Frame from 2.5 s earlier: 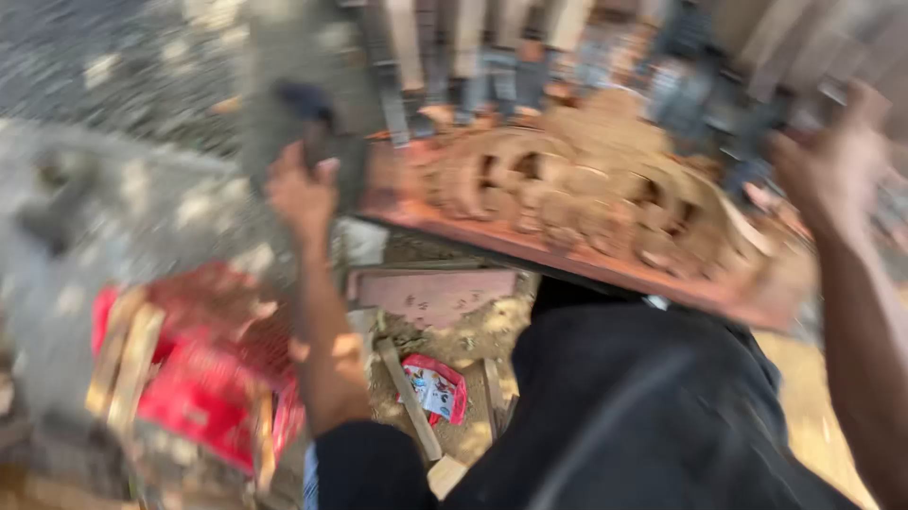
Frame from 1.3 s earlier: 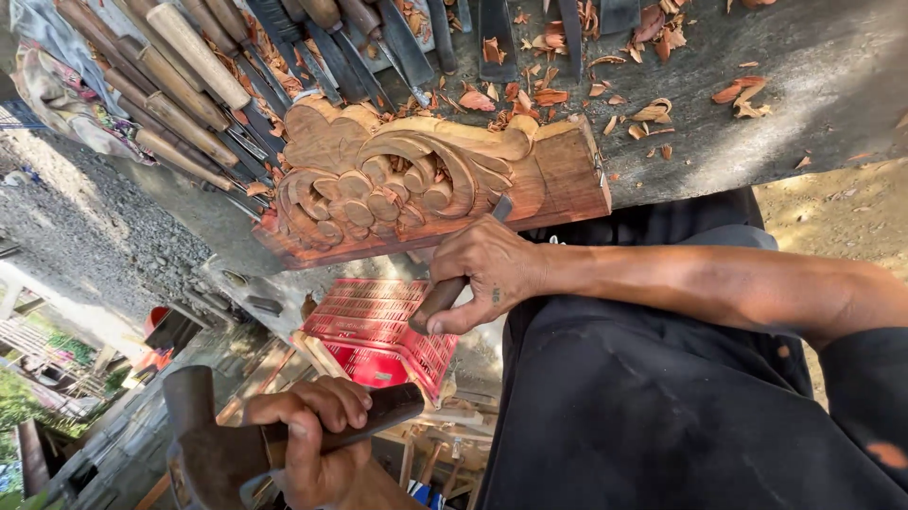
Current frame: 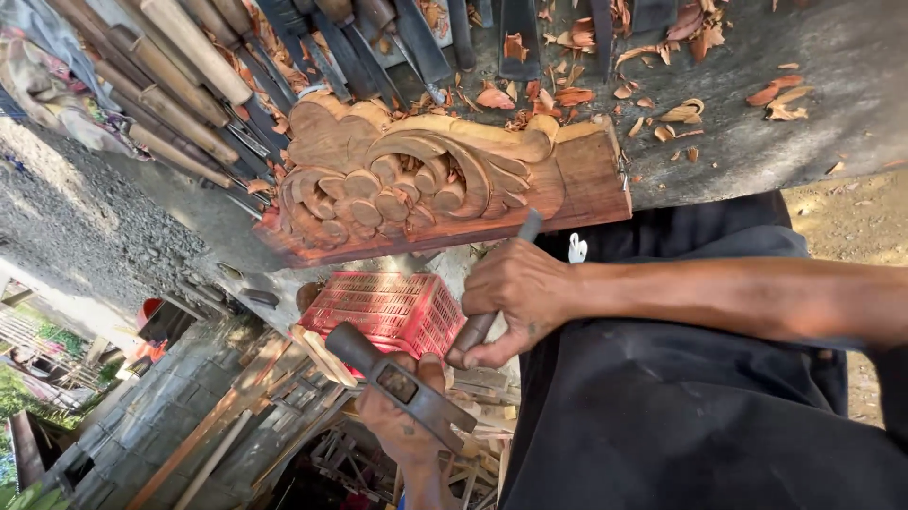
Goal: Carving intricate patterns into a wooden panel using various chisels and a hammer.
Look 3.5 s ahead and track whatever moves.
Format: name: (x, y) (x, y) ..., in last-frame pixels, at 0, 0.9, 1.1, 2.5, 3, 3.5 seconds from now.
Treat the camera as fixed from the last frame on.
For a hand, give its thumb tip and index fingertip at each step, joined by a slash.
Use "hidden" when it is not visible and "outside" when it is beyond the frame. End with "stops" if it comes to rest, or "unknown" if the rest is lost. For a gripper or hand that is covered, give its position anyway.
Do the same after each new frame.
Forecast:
claw hammer: (403, 390) (451, 374) (436, 412) (411, 401) (436, 384) (405, 367)
dark-bladed gouge with wooden handle: (491, 297) (484, 282) (483, 284) (476, 286) (472, 291) (518, 299)
left hand: (427, 357)/(415, 366) (472, 357)/(457, 366) (440, 354)/(440, 375) (436, 368)/(422, 398) (487, 370)/(455, 349) (426, 375)/(426, 365)
right hand: (473, 354)/(494, 312) (473, 336)/(479, 300) (475, 335)/(485, 298) (467, 338)/(484, 296) (467, 318)/(478, 291) (495, 329)/(509, 252)

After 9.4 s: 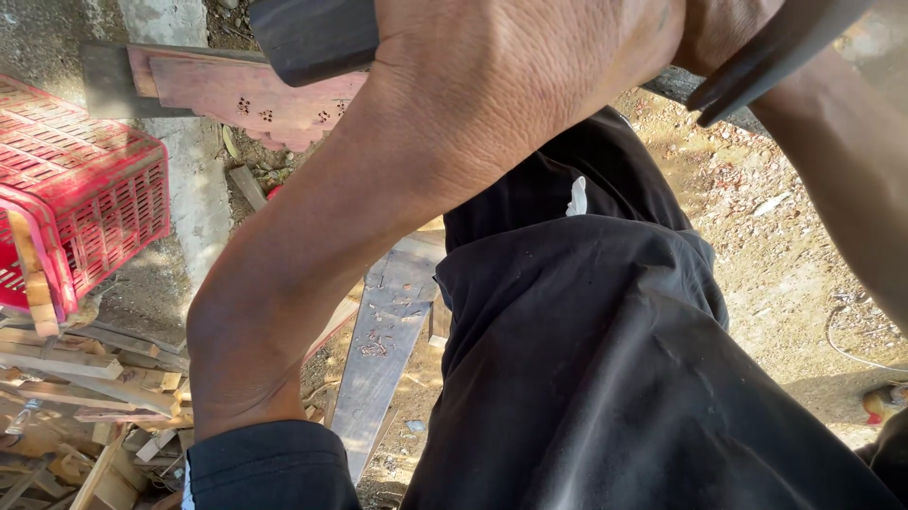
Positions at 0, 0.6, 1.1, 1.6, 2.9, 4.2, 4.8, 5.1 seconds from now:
dark-bladed gouge with wooden handle: hidden (846, 140) (837, 167) (838, 172) outside outside outside outside

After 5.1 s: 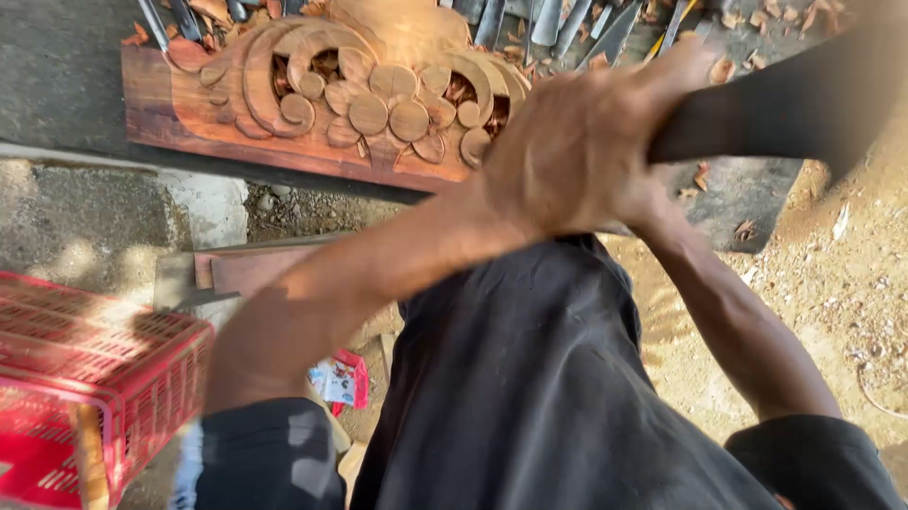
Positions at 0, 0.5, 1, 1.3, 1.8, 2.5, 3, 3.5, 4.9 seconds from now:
claw hammer: (738, 113) (487, 107) (387, 126) (320, 95) (121, 100) (72, 7) hidden hidden hidden
dark-bladed gouge with wooden handle: (724, 117) (760, 158) outside (655, 27) stops
wide flat chisel with shiny blade: (714, 57) (714, 57) (714, 57) (714, 57) (753, 36) (810, 6) (564, 227) (598, 249) (582, 207)
left hand: (637, 122)/(655, 58) (480, 149)/(467, 126) (407, 150)/(370, 133) (342, 120)/(310, 107) (156, 111)/(124, 112) (209, 38)/(204, 27) (573, 261)/(557, 243) (623, 274)/(597, 249) (605, 240)/(592, 224)
right hand: (587, 152)/(590, 129) (679, 171)/(700, 159) (672, 18)/outside outside unknown

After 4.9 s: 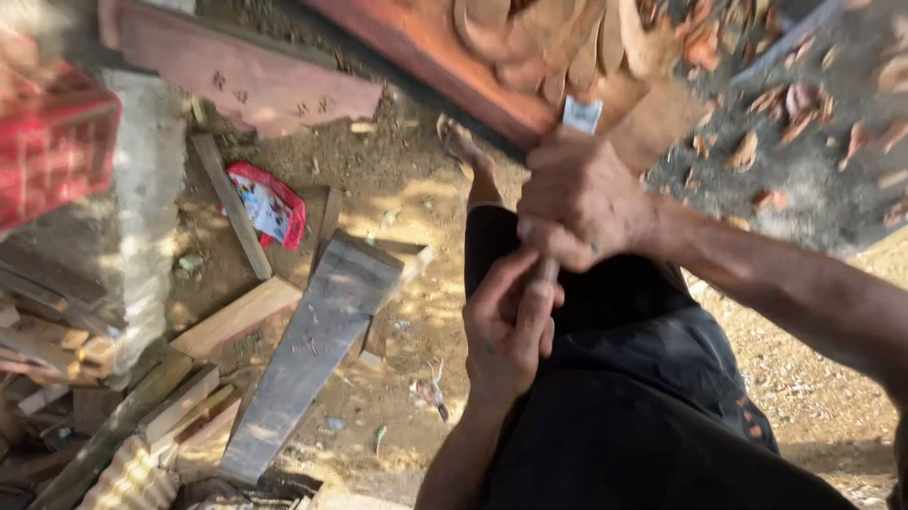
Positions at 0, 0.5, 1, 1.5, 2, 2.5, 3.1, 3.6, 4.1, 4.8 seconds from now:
wide flat chisel with shiny blade: (556, 227) (553, 280) (583, 284) (575, 268) (571, 254) (602, 238) (575, 254) stops
left hand: (546, 295)/(546, 262) (528, 380)/(522, 378) (582, 343)/(562, 295) (560, 316)/(559, 278) (557, 305)/(558, 273) (575, 299)/(580, 262) (565, 304)/(563, 274) (566, 307)/(564, 279) (567, 294)/(569, 269) (567, 298)/(567, 269)
right hand: (531, 242)/(563, 229) (532, 240)/(568, 232) (550, 277)/(587, 266) (540, 263)/(577, 251) (538, 252)/(575, 246) (581, 239)/(576, 225) (546, 259)/(571, 244) (549, 260)/(577, 247) (544, 240)/(580, 236) (547, 242)/(585, 238)

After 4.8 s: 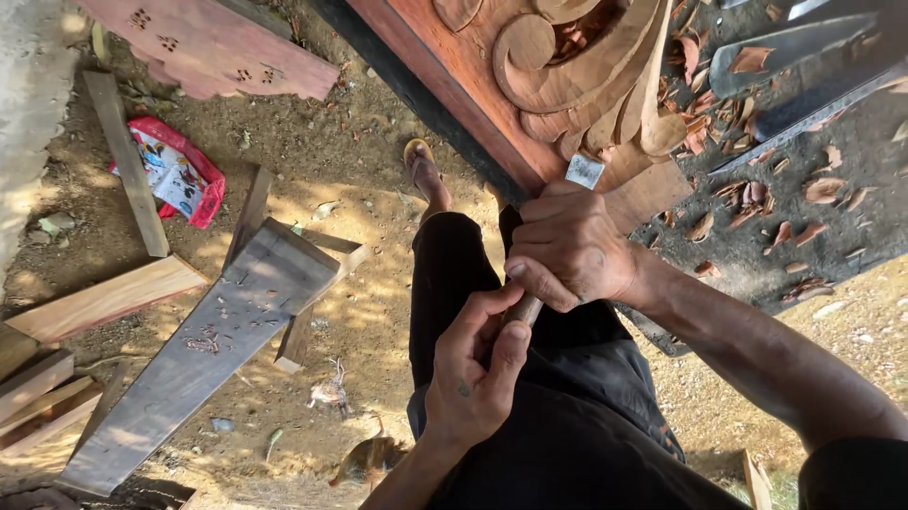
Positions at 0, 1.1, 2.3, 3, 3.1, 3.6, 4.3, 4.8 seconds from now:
wide flat chisel with shiny blade: (539, 280) (552, 274) (552, 268) (551, 264) (550, 271) (540, 263) (556, 261) (547, 285)
left hand: (519, 328)/(523, 296) (530, 325)/(535, 291) (521, 311)/(528, 282) (525, 314)/(532, 282) (524, 313)/(533, 283) (513, 305)/(520, 278) (526, 310)/(532, 278) (529, 337)/(534, 305)
right hand: (511, 266)/(550, 268) (524, 254)/(559, 257) (521, 247)/(554, 255) (523, 248)/(560, 255) (523, 247)/(558, 256) (515, 242)/(546, 252) (529, 249)/(553, 252) (520, 290)/(545, 270)

